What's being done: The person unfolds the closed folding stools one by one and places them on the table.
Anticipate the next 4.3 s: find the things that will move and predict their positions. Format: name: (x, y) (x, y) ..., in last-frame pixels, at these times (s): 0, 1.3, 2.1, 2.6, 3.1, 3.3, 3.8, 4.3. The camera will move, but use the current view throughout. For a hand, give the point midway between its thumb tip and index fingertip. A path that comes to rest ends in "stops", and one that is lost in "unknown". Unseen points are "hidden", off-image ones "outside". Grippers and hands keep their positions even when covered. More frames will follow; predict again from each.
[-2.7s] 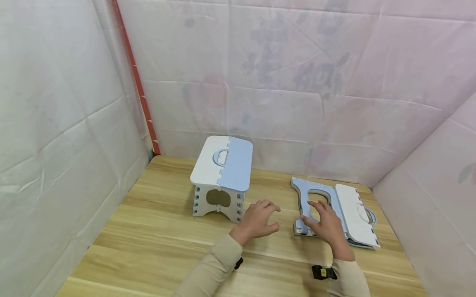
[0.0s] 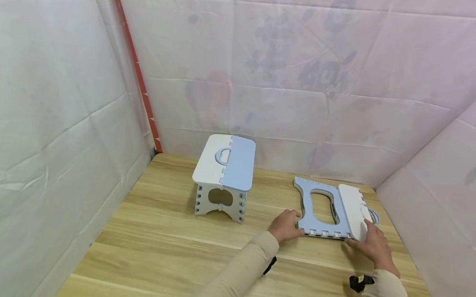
right hand: (368, 232) (374, 243) (375, 241) (381, 237) (386, 236) (386, 236) (385, 233) (386, 228)

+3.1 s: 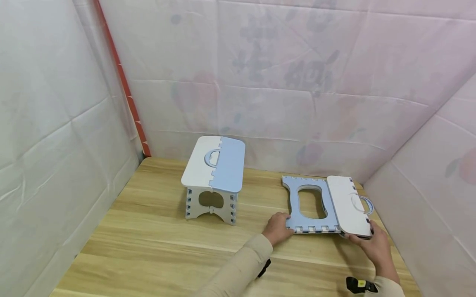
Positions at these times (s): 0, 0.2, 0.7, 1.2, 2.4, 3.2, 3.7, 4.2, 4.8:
blue and white folding stool: (326, 205) (327, 205) (328, 203) (327, 200) (325, 194) (321, 190) (318, 188) (312, 186) (304, 185)
right hand: (372, 230) (372, 230) (370, 227) (371, 223) (365, 216) (357, 212) (350, 209) (344, 207) (332, 201)

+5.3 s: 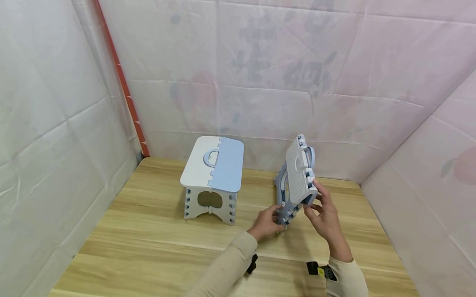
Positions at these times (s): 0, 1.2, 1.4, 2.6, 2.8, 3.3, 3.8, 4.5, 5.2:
right hand: (320, 197) (315, 196) (315, 196) (315, 197) (313, 204) (309, 213) (305, 218) (298, 218) (296, 217)

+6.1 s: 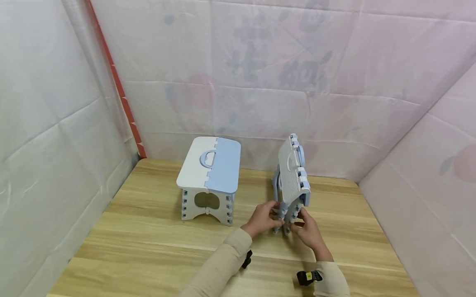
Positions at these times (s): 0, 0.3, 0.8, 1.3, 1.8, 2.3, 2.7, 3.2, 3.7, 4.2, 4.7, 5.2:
left hand: (291, 216) (290, 217) (289, 218) (287, 218) (286, 218) (285, 217) (284, 216) stops
right hand: (300, 218) (302, 218) (306, 219) (310, 220) (313, 220) (316, 219) (317, 219) (318, 219) (320, 219) stops

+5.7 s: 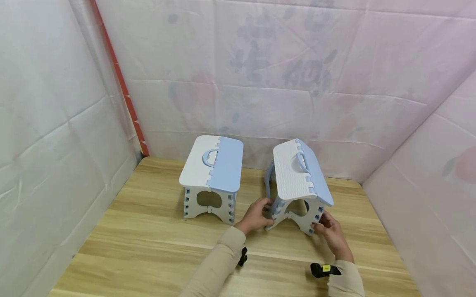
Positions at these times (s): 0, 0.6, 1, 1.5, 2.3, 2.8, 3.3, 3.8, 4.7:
left hand: (282, 215) (282, 215) (284, 204) (287, 197) (300, 197) (310, 198) stops
right hand: (324, 219) (323, 219) (329, 212) (337, 204) (335, 194) (328, 190) stops

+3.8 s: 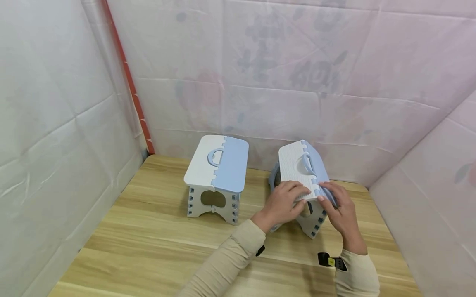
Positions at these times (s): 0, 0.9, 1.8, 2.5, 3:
right hand: (331, 193) (330, 194) (325, 198) stops

